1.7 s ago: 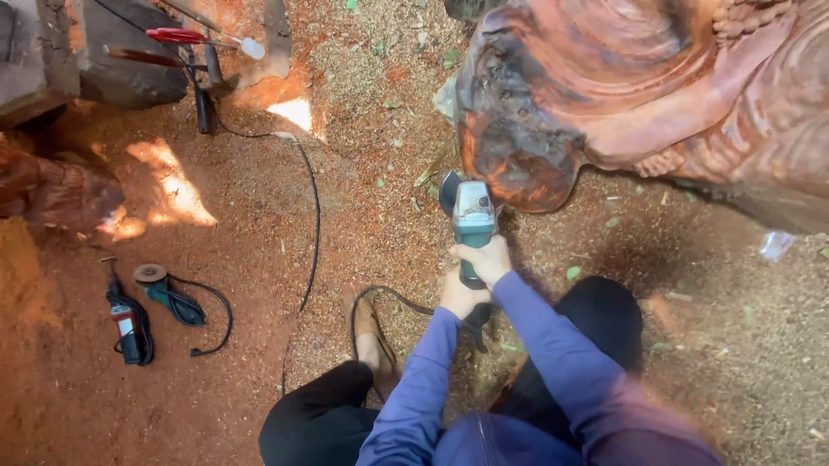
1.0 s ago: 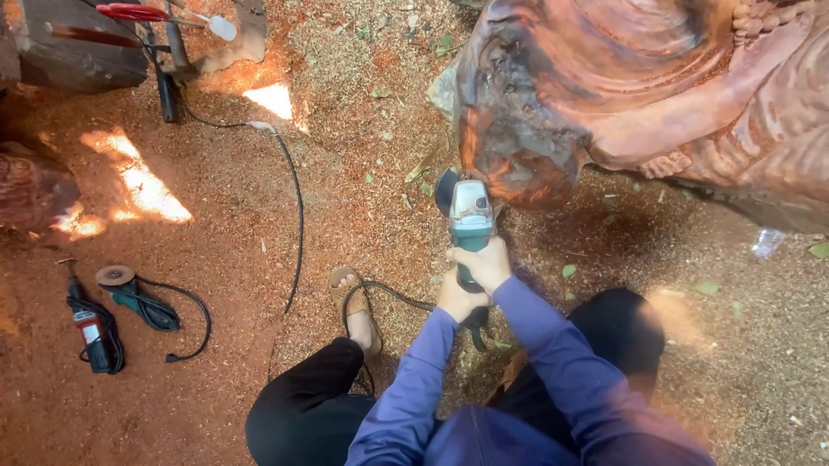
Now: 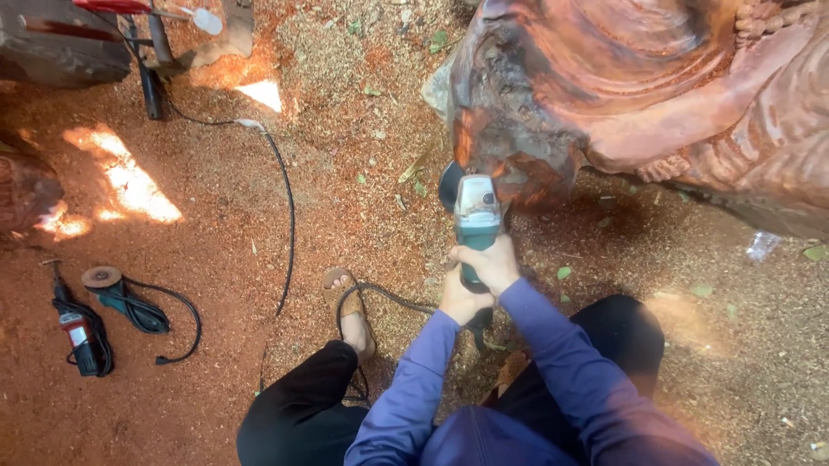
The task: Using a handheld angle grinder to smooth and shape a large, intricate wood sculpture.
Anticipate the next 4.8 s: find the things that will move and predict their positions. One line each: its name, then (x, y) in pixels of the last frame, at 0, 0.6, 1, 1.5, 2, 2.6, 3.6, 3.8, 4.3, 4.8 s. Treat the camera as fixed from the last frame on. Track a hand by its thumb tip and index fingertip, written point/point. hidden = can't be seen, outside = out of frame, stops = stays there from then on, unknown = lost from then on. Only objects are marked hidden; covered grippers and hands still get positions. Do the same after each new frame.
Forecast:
teal and silver angle grinder: (477, 227) (478, 230) (478, 226) (481, 226) (487, 223) (483, 224) (491, 224) (490, 223) (495, 222) (520, 247)
left hand: (504, 300)/(483, 271) (502, 300)/(487, 271) (507, 299)/(489, 269) (507, 298)/(490, 269) (513, 303)/(491, 270) (510, 301)/(495, 273) (510, 302)/(496, 276) (510, 302)/(497, 277) (513, 302)/(498, 275) (525, 326)/(505, 292)
right hand: (447, 252)/(462, 241) (452, 256)/(465, 244) (452, 253)/(465, 242) (453, 252)/(467, 239) (457, 250)/(473, 236) (459, 251)/(471, 238) (462, 250)/(476, 237) (462, 249)/(476, 237) (464, 247)/(478, 235) (477, 270)/(493, 251)

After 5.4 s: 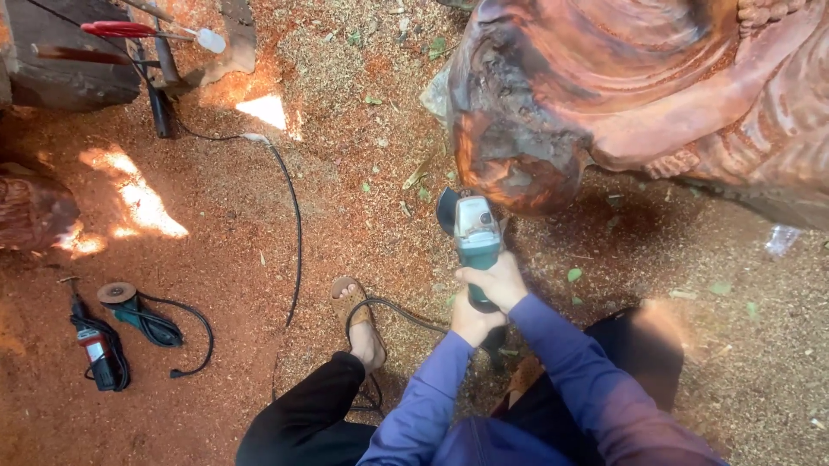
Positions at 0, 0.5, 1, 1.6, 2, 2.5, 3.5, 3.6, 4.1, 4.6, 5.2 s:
teal and silver angle grinder: (478, 246) (493, 241) (499, 238) (502, 235) (502, 235) (505, 235) (522, 230) (519, 231) (502, 237) (520, 235) (493, 254)
left hand: (514, 316)/(496, 289) (520, 313)/(501, 286) (526, 315)/(502, 286) (524, 311)/(507, 285) (527, 311)/(510, 285) (526, 311)/(510, 288) (534, 308)/(518, 282) (534, 310)/(519, 284) (526, 312)/(509, 287) (530, 315)/(517, 289) (509, 328)/(499, 303)
right hand: (456, 274)/(468, 261) (466, 270)/(478, 258) (470, 266)/(484, 253) (472, 263)/(487, 254) (472, 262)/(485, 253) (475, 262)/(488, 253) (490, 254)/(503, 245) (486, 257)/(501, 247) (474, 264)/(487, 252) (487, 262)/(501, 251) (455, 282)/(474, 266)

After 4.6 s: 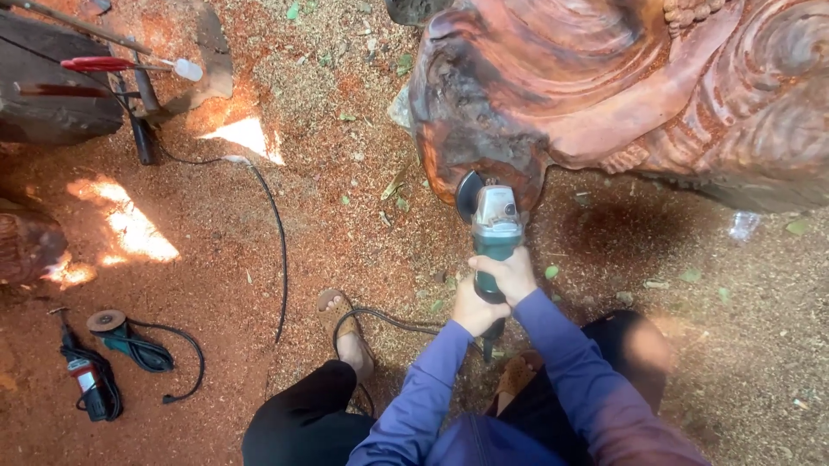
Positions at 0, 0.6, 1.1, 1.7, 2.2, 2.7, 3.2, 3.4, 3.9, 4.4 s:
teal and silver angle grinder: (497, 233) (474, 253) (476, 258) (499, 254) (496, 254) (496, 256) (513, 250) (514, 249) (527, 243) (527, 238)
left hand: (514, 311)/(500, 286) (497, 325)/(485, 302) (493, 325)/(486, 300) (525, 320)/(505, 298) (537, 313)/(514, 294) (538, 319)/(517, 299) (549, 314)/(525, 293) (551, 312)/(526, 295) (560, 306)/(534, 284) (554, 303)/(531, 278)
right hand: (466, 261)/(480, 250) (438, 283)/(456, 267) (436, 281)/(457, 264) (471, 278)/(482, 262) (478, 288)/(489, 271) (480, 288)/(488, 272) (489, 283)/(500, 266) (490, 282)/(499, 267) (498, 276)/(509, 260) (499, 269)/(507, 252)

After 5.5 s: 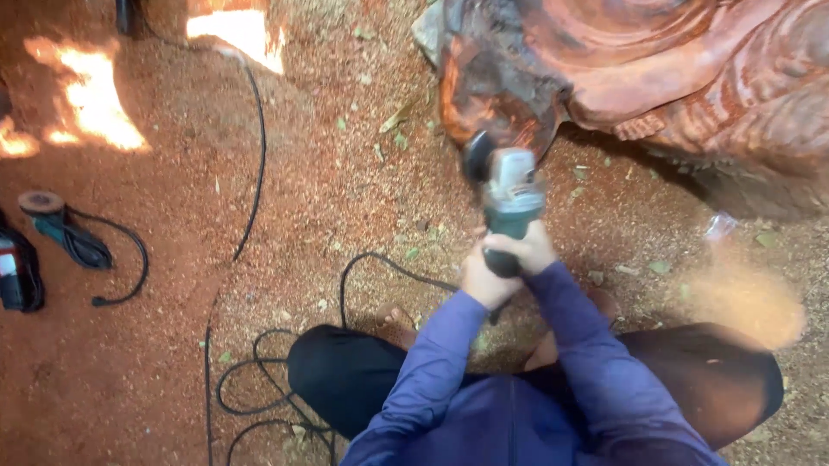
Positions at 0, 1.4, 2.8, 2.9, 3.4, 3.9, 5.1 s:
teal and silver angle grinder: (512, 208) (641, 214) (696, 190) (692, 186) (655, 203) (656, 201) (671, 245)
left hand: (524, 280)/(499, 245) (618, 314)/(605, 247) (661, 332)/(653, 277) (666, 334)/(652, 278) (655, 334)/(626, 260) (650, 328)/(629, 257) (641, 394)/(619, 271)
right hand: (471, 241)/(484, 214) (570, 240)/(593, 219) (643, 227)/(649, 186) (645, 225)/(646, 188) (580, 234)/(612, 221) (585, 236)/(622, 224) (621, 315)/(607, 237)

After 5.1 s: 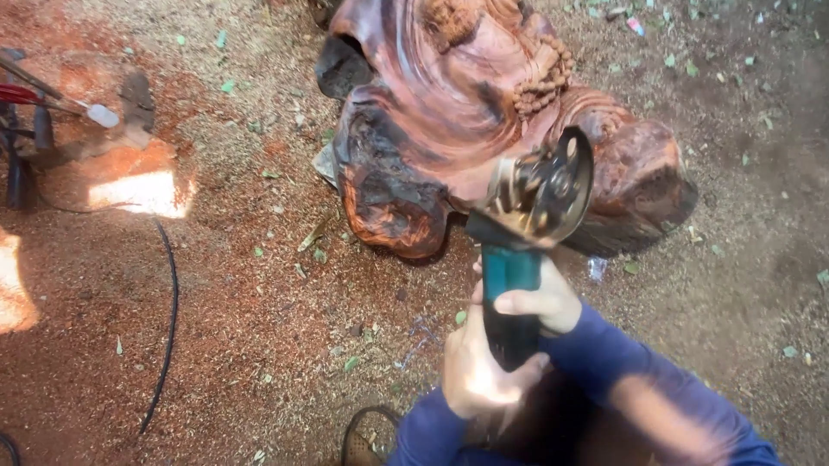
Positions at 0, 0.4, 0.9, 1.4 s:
teal and silver angle grinder: (513, 252) (538, 258) (551, 269) (544, 282)
left hand: (539, 360)/(494, 281) (589, 392)/(549, 312) (619, 383)/(574, 304) (568, 387)/(556, 331)
right hand: (503, 305)/(480, 262) (556, 325)/(496, 292) (560, 328)/(505, 287) (545, 342)/(502, 290)

